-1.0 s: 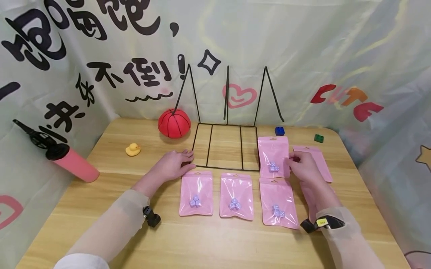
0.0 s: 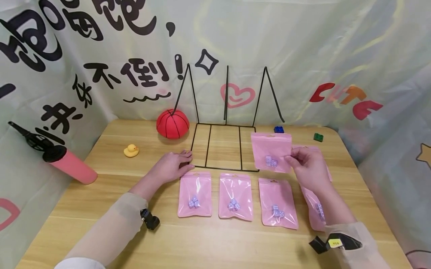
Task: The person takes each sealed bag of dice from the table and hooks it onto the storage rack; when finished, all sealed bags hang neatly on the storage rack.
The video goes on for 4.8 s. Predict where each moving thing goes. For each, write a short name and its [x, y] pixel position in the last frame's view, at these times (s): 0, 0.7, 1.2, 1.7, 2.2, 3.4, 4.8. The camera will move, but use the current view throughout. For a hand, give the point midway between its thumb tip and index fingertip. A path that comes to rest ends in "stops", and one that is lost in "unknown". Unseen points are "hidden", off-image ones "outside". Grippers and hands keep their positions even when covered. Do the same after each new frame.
pink sealed bag of dice: [272, 152] [274, 149] [277, 142] [276, 137] [272, 124] [268, 103] [266, 99]
right hand: [290, 157] [292, 156] [294, 149] [293, 143] [288, 131] [285, 109] [315, 140]

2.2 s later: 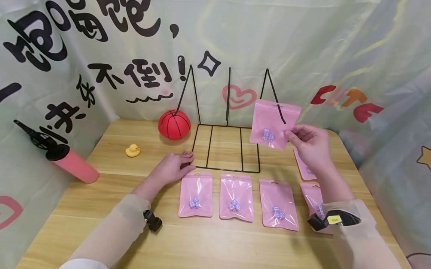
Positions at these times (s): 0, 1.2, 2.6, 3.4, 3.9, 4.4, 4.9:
pink sealed bag of dice: [273, 125] [270, 105] [267, 100] stops
pink sealed bag of dice: [305, 167] [305, 167] [305, 167] [305, 167] [310, 164] stops
right hand: [290, 132] [287, 110] [316, 141] [330, 161] stops

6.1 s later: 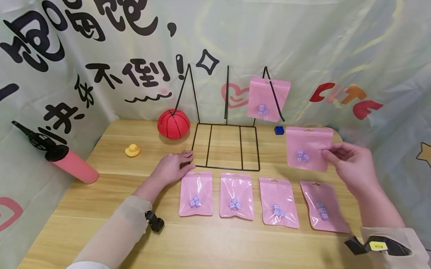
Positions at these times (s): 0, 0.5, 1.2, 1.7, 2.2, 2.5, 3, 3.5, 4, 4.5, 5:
pink sealed bag of dice: [308, 149] [291, 148] [279, 138] [275, 129] [273, 122] [272, 120] stops
right hand: [328, 151] [311, 151] [297, 140] [292, 132] [289, 125] [289, 123] [295, 126] [315, 154] [337, 180] [345, 198] [340, 201]

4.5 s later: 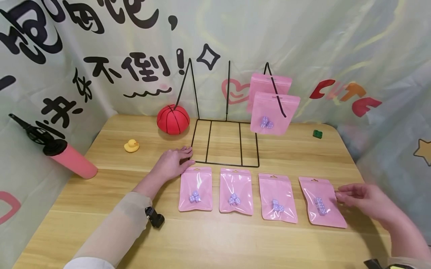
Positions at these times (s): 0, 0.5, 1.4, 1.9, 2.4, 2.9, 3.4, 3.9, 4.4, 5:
pink sealed bag of dice: [321, 202] [321, 202] [319, 195] [308, 175] [289, 166] [265, 154] [244, 147] [228, 136] [227, 126] [228, 108]
right hand: [343, 194] [338, 198] [334, 186] [328, 177] [308, 169] [285, 157] [264, 150] [249, 139] [245, 128] [242, 112]

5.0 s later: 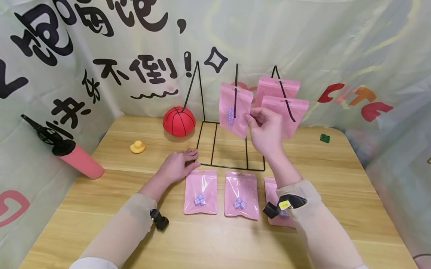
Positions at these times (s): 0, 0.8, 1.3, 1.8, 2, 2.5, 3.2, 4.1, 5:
pink sealed bag of dice: [235, 111] [238, 100] stops
pink sealed bag of dice: [274, 198] [274, 198] [274, 198] [274, 198] [274, 198] [284, 201] [289, 193] [260, 161] [234, 135]
right hand: [249, 115] [259, 127] [280, 156] [302, 180] [305, 188] [302, 198] [307, 189] [282, 162] [255, 137]

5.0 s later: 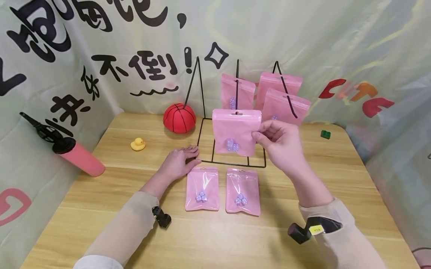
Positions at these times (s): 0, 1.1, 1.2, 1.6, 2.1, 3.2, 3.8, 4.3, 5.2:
pink sealed bag of dice: [236, 132] [236, 113] stops
left hand: [203, 157] [203, 157] [203, 157] [203, 157] [203, 157] [203, 157] [195, 156] [193, 178] [196, 180]
right hand: [257, 134] [254, 115] [254, 114] [255, 119] [265, 135] [264, 159] [265, 160] unknown

